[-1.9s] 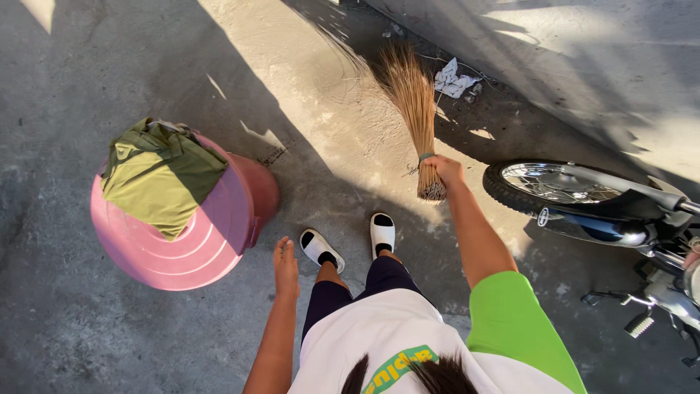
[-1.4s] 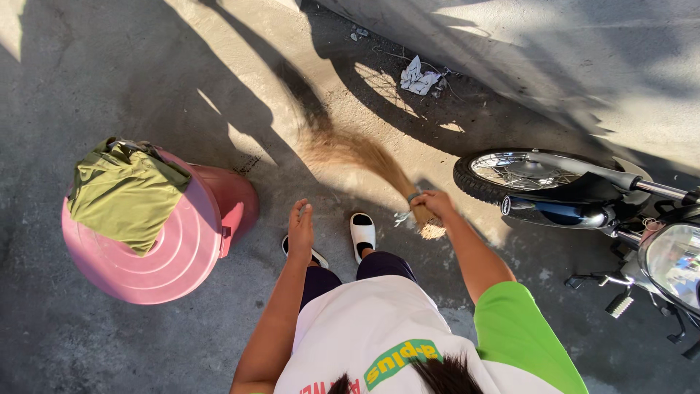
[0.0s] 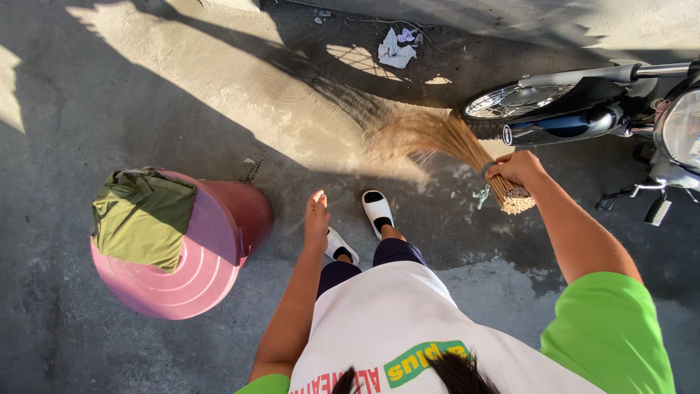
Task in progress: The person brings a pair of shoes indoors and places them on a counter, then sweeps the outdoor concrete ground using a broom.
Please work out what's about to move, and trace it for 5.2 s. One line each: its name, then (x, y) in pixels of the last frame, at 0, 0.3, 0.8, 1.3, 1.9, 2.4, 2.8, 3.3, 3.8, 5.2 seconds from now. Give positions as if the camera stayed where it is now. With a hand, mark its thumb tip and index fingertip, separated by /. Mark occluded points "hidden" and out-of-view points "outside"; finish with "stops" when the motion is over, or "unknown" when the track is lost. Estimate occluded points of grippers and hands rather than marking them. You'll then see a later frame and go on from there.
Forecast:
stick broom: (459, 146) (429, 134) (317, 146) (260, 72) (292, 79) (254, 119) (84, 234) (80, 309) (107, 319) (133, 32)
pink plastic bin with lid: (175, 243) (175, 243) (175, 243) (175, 243) (175, 243) (175, 243) (175, 243) (207, 234) (219, 237) (320, 51)
olive green cloth: (143, 217) (143, 217) (143, 217) (143, 217) (143, 217) (143, 217) (143, 217) (165, 211) (171, 212) outside
left hand: (322, 198)/(322, 192) (284, 224)/(288, 218) (245, 239)/(250, 233) (244, 178)/(249, 175) (247, 178)/(253, 177) (205, 217)/(219, 213) (135, 253)/(145, 254) (147, 310)/(149, 312) (160, 313)/(164, 315) (158, 62)/(167, 65)
right hand: (488, 175)/(498, 165) (459, 197)/(469, 180) (349, 173)/(352, 175) (298, 107)/(302, 107) (315, 127)/(309, 130) (258, 167)/(262, 157) (145, 271)/(152, 263) (183, 184)/(198, 169) (187, 181)/(208, 174) outside

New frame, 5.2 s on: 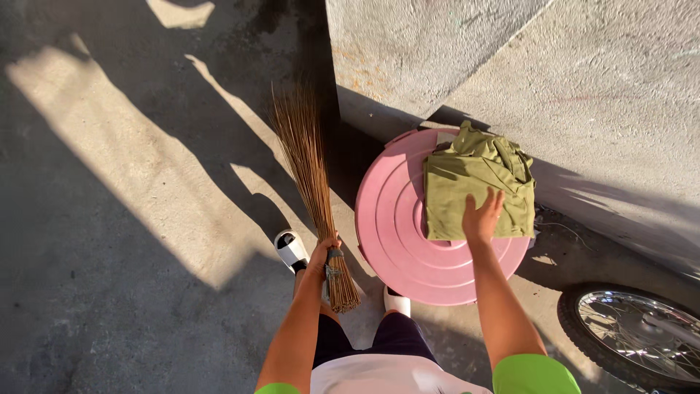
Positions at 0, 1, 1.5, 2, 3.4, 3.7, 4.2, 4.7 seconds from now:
stick broom: (314, 197) outside outside outside outside outside outside outside
left hand: (335, 239)/(333, 231) outside/(182, 4) outside outside outside outside outside outside
right hand: (469, 196)/(491, 187) outside outside outside outside outside outside outside

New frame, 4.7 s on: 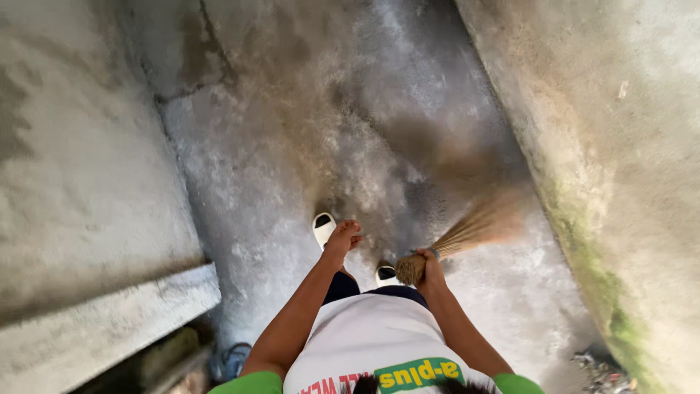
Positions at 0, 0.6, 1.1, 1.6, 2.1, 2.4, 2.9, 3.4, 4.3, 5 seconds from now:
stick broom: (459, 235) (348, 101) (394, 168) (337, 20) (374, 99) outside (310, 50) (292, 16) (335, 99) (358, 79)
left hand: (355, 225)/(357, 225) (270, 175)/(274, 176) (267, 123)/(272, 127) (292, 53)/(296, 59) (273, 23)/(279, 29) (243, 3)/(246, 14) (270, 48)/(269, 65) (270, 61)/(272, 71) (256, 66)/(259, 73) (258, 39)/(259, 45)
right hand: (419, 248)/(413, 249) (344, 154)/(342, 160) (360, 148)/(353, 149) (331, 87)/(333, 90) (335, 93)/(329, 97) (265, 28)/(265, 34) (258, 37)/(256, 41) (256, 47)/(250, 48) (286, 132)/(309, 139) (317, 83)/(316, 88)

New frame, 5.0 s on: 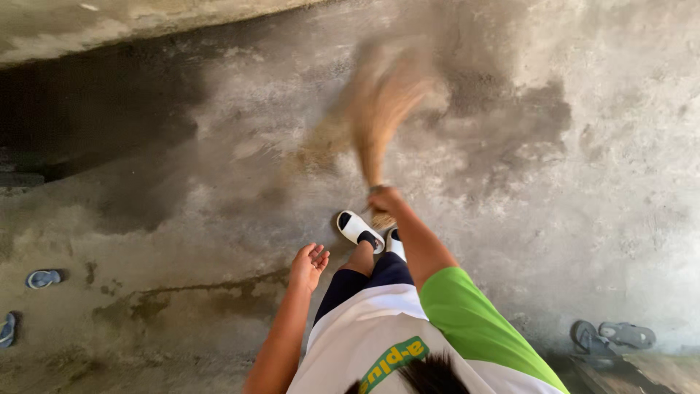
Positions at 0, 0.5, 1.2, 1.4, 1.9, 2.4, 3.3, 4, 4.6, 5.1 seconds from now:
stick broom: (374, 142) (410, 103) (291, 78) (392, 42) (381, 22) (425, 18) (371, 23) (221, 102) (176, 183) (276, 182)
left hand: (311, 244)/(314, 244) (295, 200)/(299, 199) (303, 145)/(307, 145) (314, 122)/(318, 123) (317, 122)/(321, 125) (314, 107)/(318, 110) (383, 60)/(393, 68) (277, 142)/(285, 138) (217, 196)/(224, 197) (272, 225)/(285, 219)
right hand: (367, 190)/(369, 192) (426, 176)/(444, 157) (347, 113)/(347, 114) (437, 94)/(445, 86) (380, 74)/(385, 77) (443, 67)/(453, 65) (380, 61)/(378, 75) (281, 152)/(286, 144) (212, 201)/(219, 207) (260, 233)/(271, 231)

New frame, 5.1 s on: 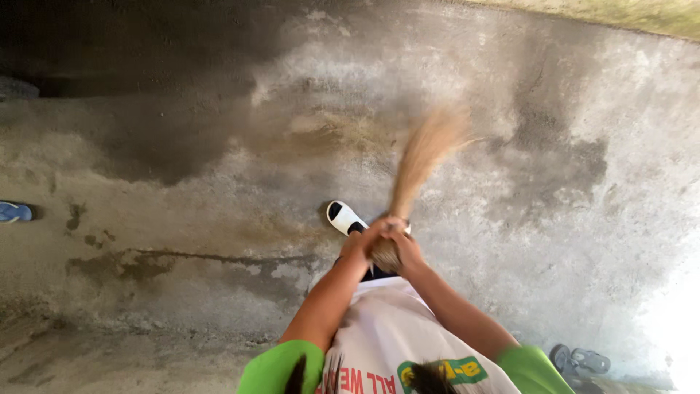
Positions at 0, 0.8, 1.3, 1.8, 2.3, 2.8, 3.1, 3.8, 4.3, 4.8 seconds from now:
stick broom: (410, 184) (450, 253) (270, 264) (316, 261) (229, 213) (177, 218) (170, 173) (133, 163) (201, 124) (92, 106)
left hand: (396, 226)/(407, 223) (440, 282)/(440, 288) (336, 286)/(330, 285) (304, 278)/(309, 280) (281, 264)/(281, 258) (211, 235)/(218, 237) (238, 214)/(244, 212) (206, 179)/(212, 184) (218, 156)/(225, 163) (151, 146)/(167, 151)
right hand: (387, 233)/(388, 231) (432, 308)/(429, 299) (351, 313)/(344, 311) (302, 299)/(301, 300) (272, 292)/(272, 281) (212, 249)/(220, 252) (221, 241)/(222, 229) (201, 190)/(205, 196) (186, 165)/(193, 170) (151, 161)/(161, 164)

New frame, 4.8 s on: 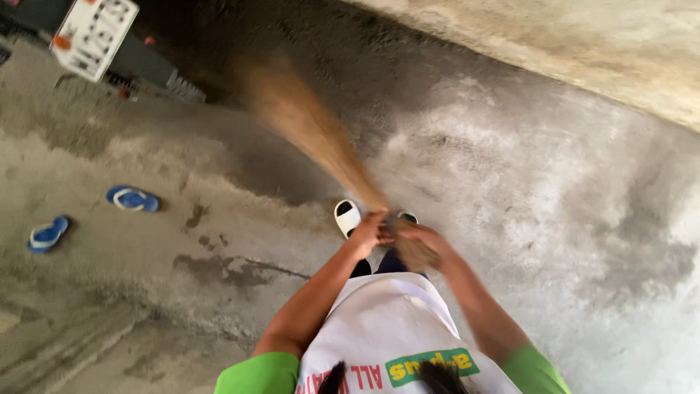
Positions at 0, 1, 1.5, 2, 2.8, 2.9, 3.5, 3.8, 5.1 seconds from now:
stick broom: (339, 164) (411, 112) (414, 82) (437, 88) (333, 47) (286, 51) (260, 25) (285, 118) (414, 193)
left hand: (378, 208)/(376, 208) (446, 166)/(455, 171) (420, 112)/(428, 117) (443, 127)/(447, 133) (352, 79)/(360, 85) (308, 67)/(321, 79) (286, 36)/(300, 52) (326, 112)/(333, 122) (455, 170)/(452, 172)
right hand: (404, 234)/(396, 231) (472, 178)/(456, 177) (432, 114)/(428, 126) (447, 128)/(436, 132) (341, 66)/(339, 80) (305, 60)/(305, 76) (280, 31)/(286, 56) (330, 107)/(347, 119) (408, 152)/(415, 148)

